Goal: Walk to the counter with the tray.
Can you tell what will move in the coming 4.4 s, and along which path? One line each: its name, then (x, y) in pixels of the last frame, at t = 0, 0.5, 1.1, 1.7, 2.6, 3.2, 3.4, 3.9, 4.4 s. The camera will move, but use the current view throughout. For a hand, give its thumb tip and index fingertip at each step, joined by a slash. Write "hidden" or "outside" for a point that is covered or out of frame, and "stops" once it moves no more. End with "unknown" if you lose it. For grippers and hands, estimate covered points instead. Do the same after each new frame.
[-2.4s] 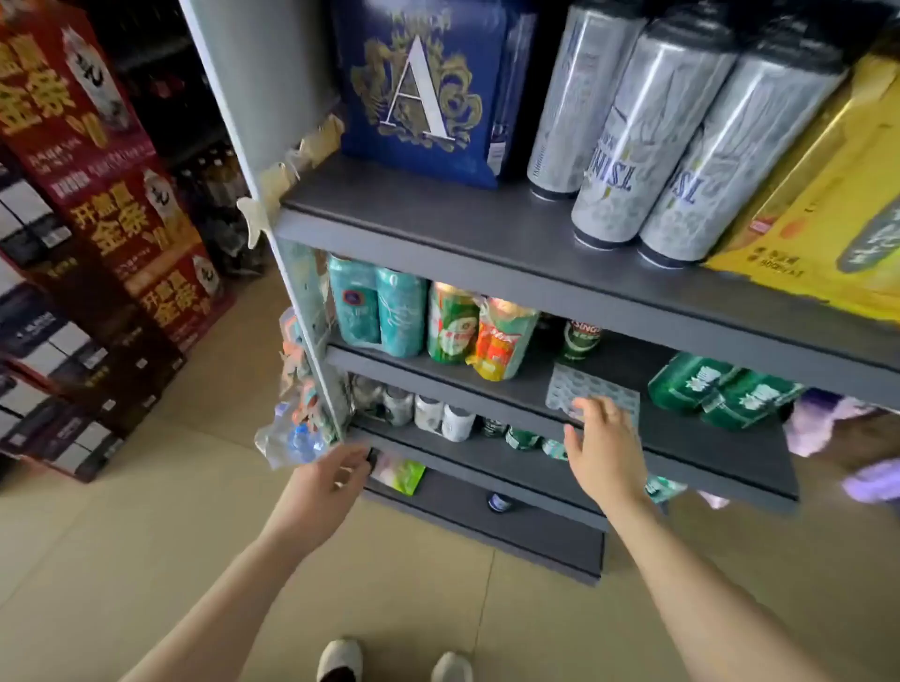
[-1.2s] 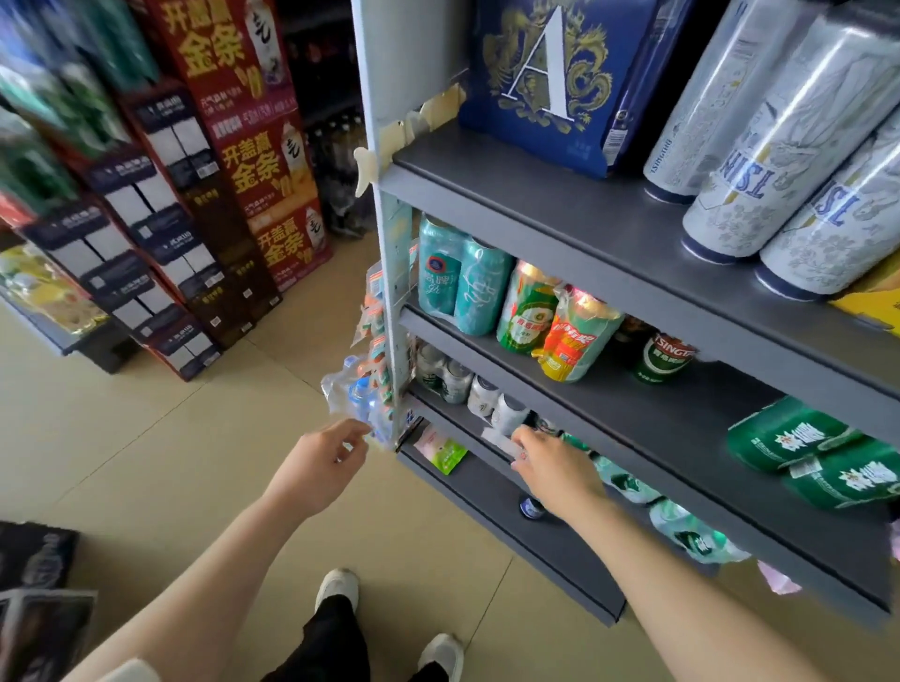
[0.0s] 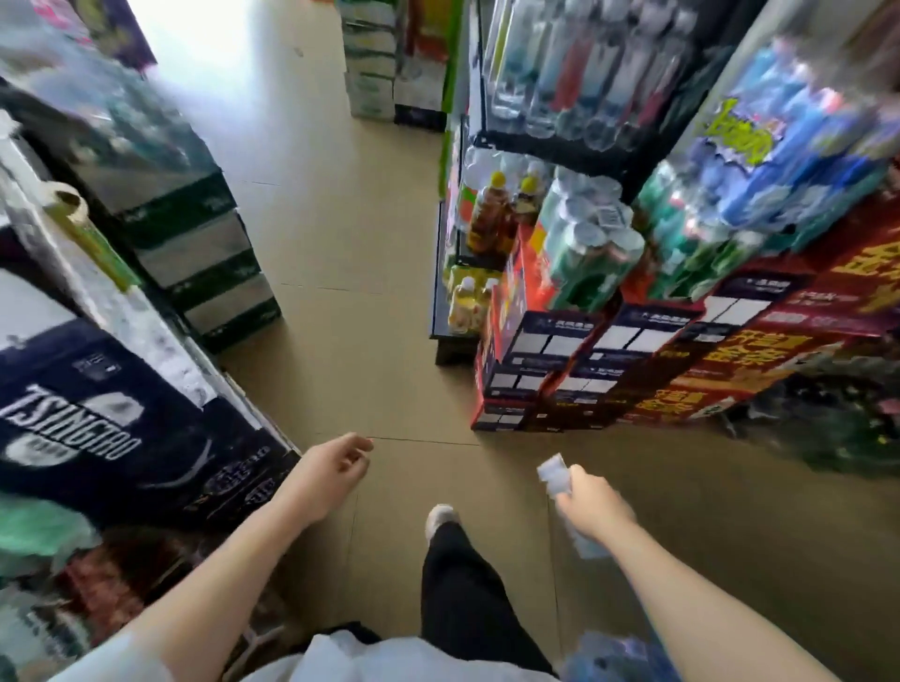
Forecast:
transparent plastic tray with holes: (570, 503) (432, 247) (361, 99) outside outside outside outside outside outside
left hand: (368, 456)/(374, 447) (303, 291)/(304, 294) (264, 69)/(267, 72) outside/(187, 1) outside outside outside outside outside
right hand: (565, 490)/(569, 487) (430, 243)/(433, 245) (361, 96)/(364, 102) outside outside outside outside outside outside

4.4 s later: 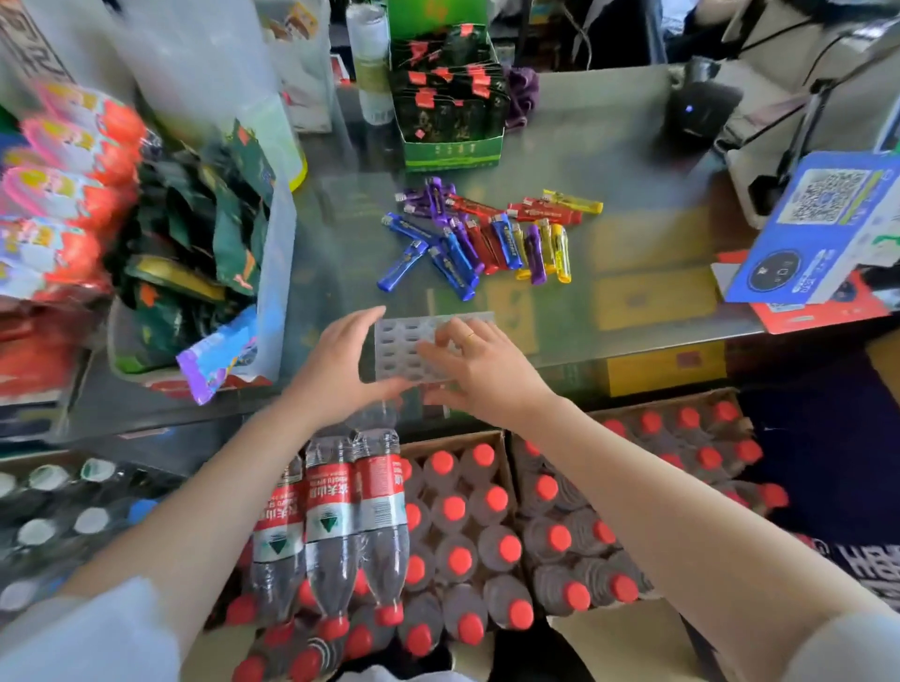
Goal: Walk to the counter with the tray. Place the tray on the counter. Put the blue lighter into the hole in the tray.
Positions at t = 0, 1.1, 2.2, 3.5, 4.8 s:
transparent plastic tray with holes: (429, 347) (399, 324) stops
blue lighter: (450, 273) (430, 251) (358, 294) (339, 276) (339, 276)
blue lighter: (461, 255) (461, 255) (461, 255) (439, 265) (337, 300)
left hand: (411, 381)/(384, 306) (411, 387)/(377, 317) (401, 384)/(375, 322) (404, 373)/(378, 315) (397, 384)/(372, 320)
right hand: (423, 394)/(432, 359) (424, 263)/(436, 261) (367, 318)/(386, 306) (434, 281)/(440, 267) (416, 320)/(401, 304)

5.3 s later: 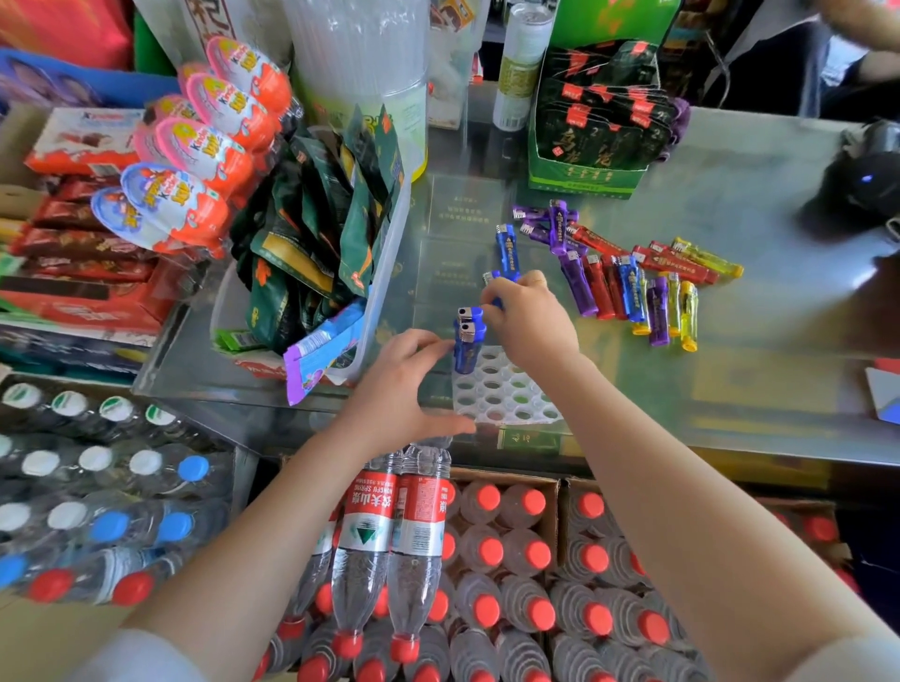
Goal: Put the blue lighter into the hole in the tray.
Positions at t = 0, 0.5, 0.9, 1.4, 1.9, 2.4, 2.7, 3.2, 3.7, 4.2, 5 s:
blue lighter: (492, 287) (536, 286) (512, 330) (487, 347) (487, 345) (502, 322) stops
blue lighter: (508, 250) (508, 250) (508, 250) (508, 250) (508, 250) (508, 250) (510, 246) (550, 286) (507, 329) (502, 341) (519, 338)
left hand: (477, 427)/(457, 342) (493, 419)/(470, 339) (501, 414)/(471, 336) (492, 414)/(467, 337) (496, 405)/(474, 328) (507, 388)/(475, 315) (503, 380)/(474, 317) (504, 382)/(477, 316) (504, 382)/(478, 317) (504, 380)/(479, 313) (539, 383)/(511, 314)
right hand: (490, 301)/(487, 299) (525, 311)/(531, 300) (495, 345)/(507, 344) (480, 366)/(486, 357) (484, 364)/(498, 357) (532, 263)/(519, 252) (504, 257)/(517, 261) (528, 310)/(534, 312) (496, 355)/(494, 344) (496, 357)/(507, 351) (634, 285)/(647, 280)

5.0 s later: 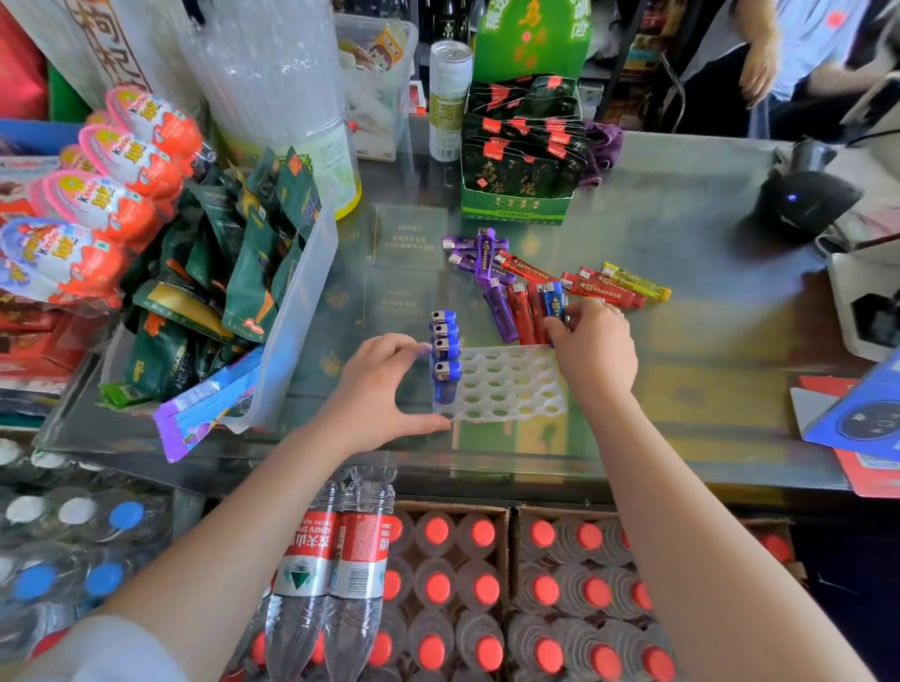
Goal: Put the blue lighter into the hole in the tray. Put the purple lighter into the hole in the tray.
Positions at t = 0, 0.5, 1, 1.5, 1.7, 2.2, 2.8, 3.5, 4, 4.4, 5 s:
blue lighter: (555, 304) (492, 357) (448, 397) (436, 404) (429, 412) (422, 389) stops
purple lighter: (501, 309) (501, 309) (501, 309) (501, 309) (501, 309) (501, 309) (483, 298) (459, 329) stops
purple lighter: (578, 338) (578, 338) (578, 338) (578, 338) (578, 338) (578, 338) (578, 338) (578, 338) (578, 338) (571, 334) (561, 330)
left hand: (453, 420)/(434, 347) (446, 430)/(426, 355) (438, 435)/(417, 358) (438, 437)/(419, 355) (436, 437)/(418, 355) (431, 426)/(419, 351) (425, 420)/(418, 349) (428, 421)/(421, 351) (433, 421)/(422, 338) (437, 422)/(424, 334) (446, 425)/(435, 340)
right hand: (557, 313)/(572, 307) (476, 377)/(480, 370) (436, 419)/(448, 405) (429, 419)/(443, 413) (431, 424)/(444, 416) (493, 357)/(484, 350) (505, 318)/(503, 316) (463, 341)/(451, 341) (457, 347)/(453, 338) (563, 331)/(551, 322) (577, 351)/(567, 349)

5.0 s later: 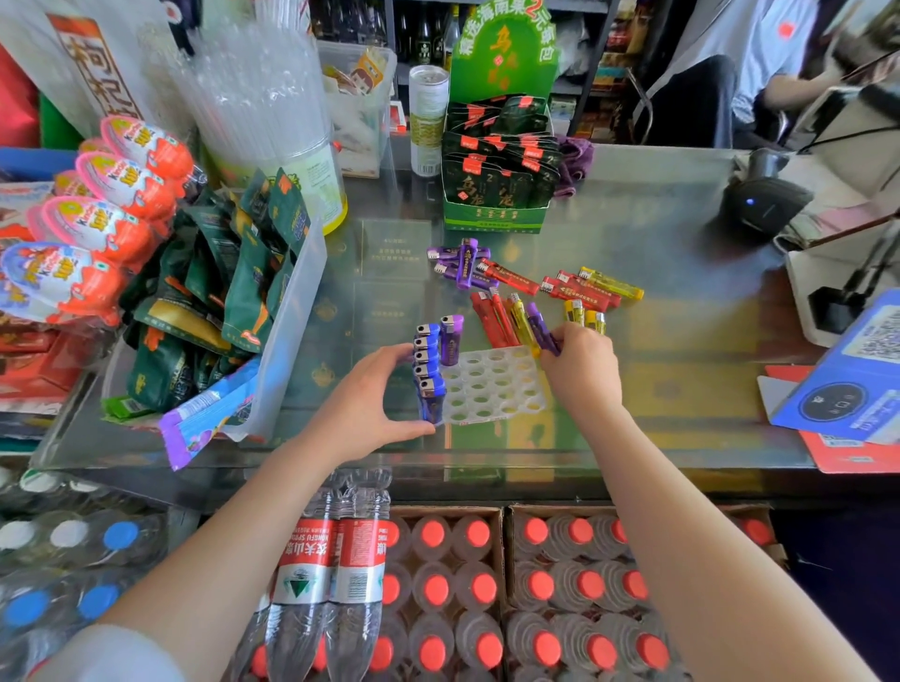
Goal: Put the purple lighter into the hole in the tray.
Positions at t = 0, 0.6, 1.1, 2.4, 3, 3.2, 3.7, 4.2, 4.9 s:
purple lighter: (543, 330) (462, 347) (443, 349) (411, 315) stops
purple lighter: (467, 263) (467, 263) (467, 263) (449, 278) (416, 337) (423, 331) (410, 344) (408, 329) (408, 329)
left hand: (438, 425)/(424, 345) (432, 425)/(419, 343) (432, 418)/(414, 335) (410, 397)/(391, 323) (407, 404)/(385, 333) stops
right hand: (559, 351)/(550, 349) (449, 368)/(454, 356) (446, 364)/(458, 354) (454, 300)/(455, 298) (424, 359)/(423, 351) (430, 353)/(431, 347) (421, 367)/(430, 360) (455, 332)/(444, 321) (478, 285)/(472, 275)

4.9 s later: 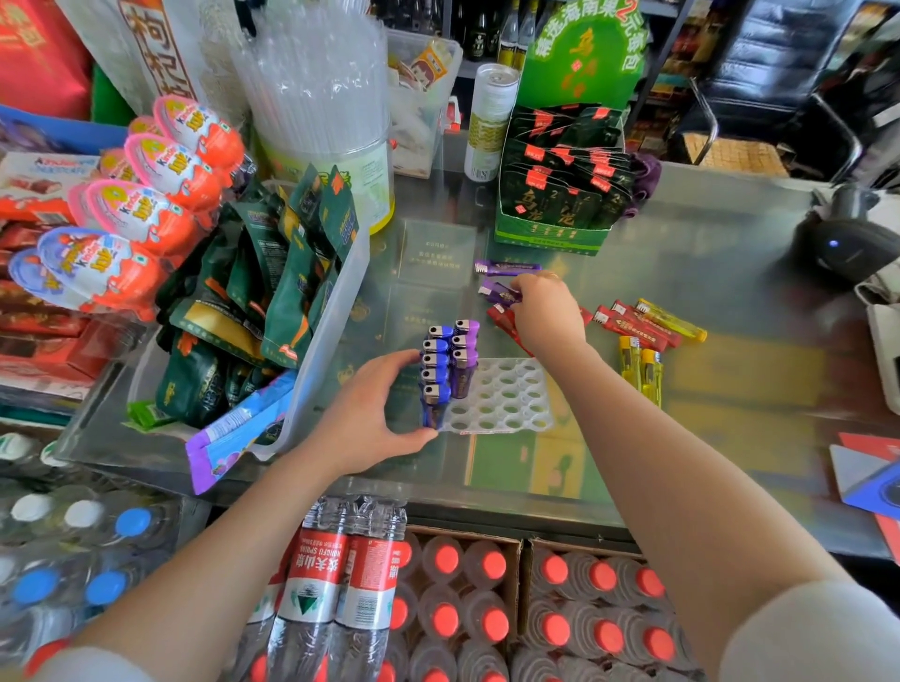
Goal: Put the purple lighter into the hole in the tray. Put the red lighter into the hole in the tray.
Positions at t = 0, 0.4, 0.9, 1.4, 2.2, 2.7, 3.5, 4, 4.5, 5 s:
purple lighter: (463, 373) (463, 373) (463, 373) (463, 373) (463, 373) (463, 348) (472, 369) stops
purple lighter: (501, 293) (523, 334) (476, 385) (463, 380) (463, 380) (463, 373) (474, 386) stops
purple lighter: (506, 269) (506, 269) (506, 269) (506, 269) (499, 269) (493, 389) (473, 415) stops
red lighter: (502, 319) (502, 319) (502, 319) (502, 319) (502, 319) (502, 319) (502, 319) (508, 321) (511, 353) (498, 360)
right hand: (526, 306)/(519, 294) (521, 340)/(524, 327) (472, 397)/(469, 388) (498, 367)/(492, 357) (498, 282)/(510, 267) (473, 399)/(494, 392) (488, 423)/(488, 394) (535, 339)/(531, 331) (498, 363)/(496, 349) (496, 365)/(486, 357)

